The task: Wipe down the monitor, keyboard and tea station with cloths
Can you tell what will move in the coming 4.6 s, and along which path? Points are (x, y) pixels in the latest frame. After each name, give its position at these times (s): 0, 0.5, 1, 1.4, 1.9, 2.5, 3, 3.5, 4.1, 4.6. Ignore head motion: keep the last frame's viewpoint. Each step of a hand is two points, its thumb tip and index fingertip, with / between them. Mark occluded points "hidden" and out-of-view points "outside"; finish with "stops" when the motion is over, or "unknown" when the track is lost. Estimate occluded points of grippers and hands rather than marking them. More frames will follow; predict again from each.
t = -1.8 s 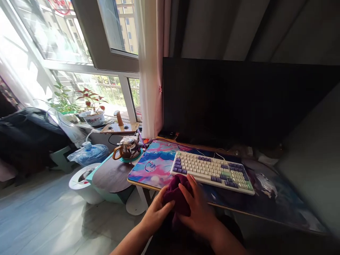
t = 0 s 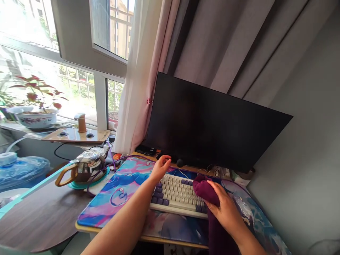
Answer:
purple cloth: (207, 194) (206, 168) (204, 129) (176, 78) (160, 81) (158, 105) (159, 139) (161, 136) (211, 92) (192, 147)
left hand: (172, 159)/(171, 159) (160, 153)/(158, 150) unknown
right hand: (208, 199)/(206, 182) (210, 171)/(207, 155) (208, 135)/(204, 118) (186, 85)/(171, 67) (164, 92)/(156, 74) (158, 116)/(150, 104) (156, 148)/(145, 147) (162, 140)/(152, 140) (207, 100)/(210, 84) (193, 151)/(184, 149)

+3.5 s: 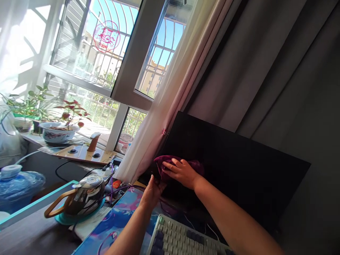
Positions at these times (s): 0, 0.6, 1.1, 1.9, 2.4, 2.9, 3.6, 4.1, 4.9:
purple cloth: (173, 167) (225, 131) (204, 184) (236, 161) (255, 157) (235, 208) (291, 162) (283, 190) (261, 224)
left hand: (159, 174)/(161, 174) (158, 176)/(156, 177) (159, 176)/(157, 176) (164, 178)/(158, 177) (165, 176)/(160, 175) (166, 177)/(158, 180) (165, 175)/(158, 181) (165, 176)/(157, 181) (163, 173)/(159, 180)
right hand: (173, 172)/(163, 170) (221, 137)/(225, 124) (205, 190)/(194, 186) (236, 168)/(233, 157) (251, 164)/(256, 152) (240, 217)/(227, 210) (287, 161)/(308, 152) (276, 191)/(292, 184) (253, 226)/(264, 220)

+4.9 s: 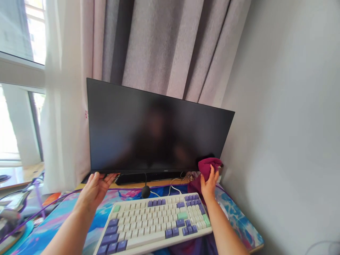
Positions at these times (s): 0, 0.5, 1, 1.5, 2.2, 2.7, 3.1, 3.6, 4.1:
purple cloth: (208, 170) (207, 172) (200, 173) (190, 174) (178, 176) stops
left hand: (103, 167)/(100, 177) (101, 170)/(99, 176) (101, 170)/(98, 177) (100, 171)/(98, 177) (91, 175)/(96, 175) (94, 183)/(92, 178) (96, 183)/(95, 181) (98, 181)/(95, 182) (92, 174)/(100, 168)
right hand: (203, 174)/(210, 166) (201, 176)/(208, 168) (197, 180)/(201, 168) (193, 182)/(189, 172) (181, 185)/(178, 173) (182, 185)/(178, 174) (183, 185)/(178, 174) (183, 185)/(178, 174) (182, 183)/(173, 175)

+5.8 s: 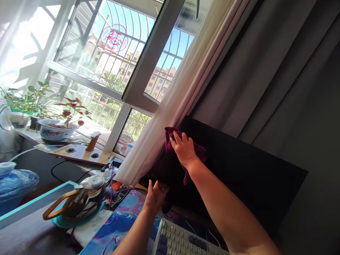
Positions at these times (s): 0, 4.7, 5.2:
purple cloth: (180, 144) outside outside

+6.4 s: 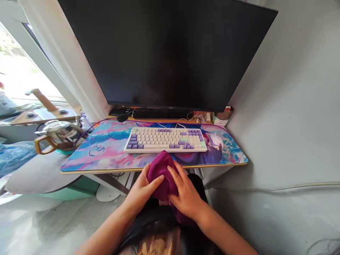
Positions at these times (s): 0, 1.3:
purple cloth: (163, 175) (171, 166)
left hand: (165, 175)/(160, 167) (159, 188)/(158, 167)
right hand: (171, 196)/(167, 167) (169, 175)/(171, 163)

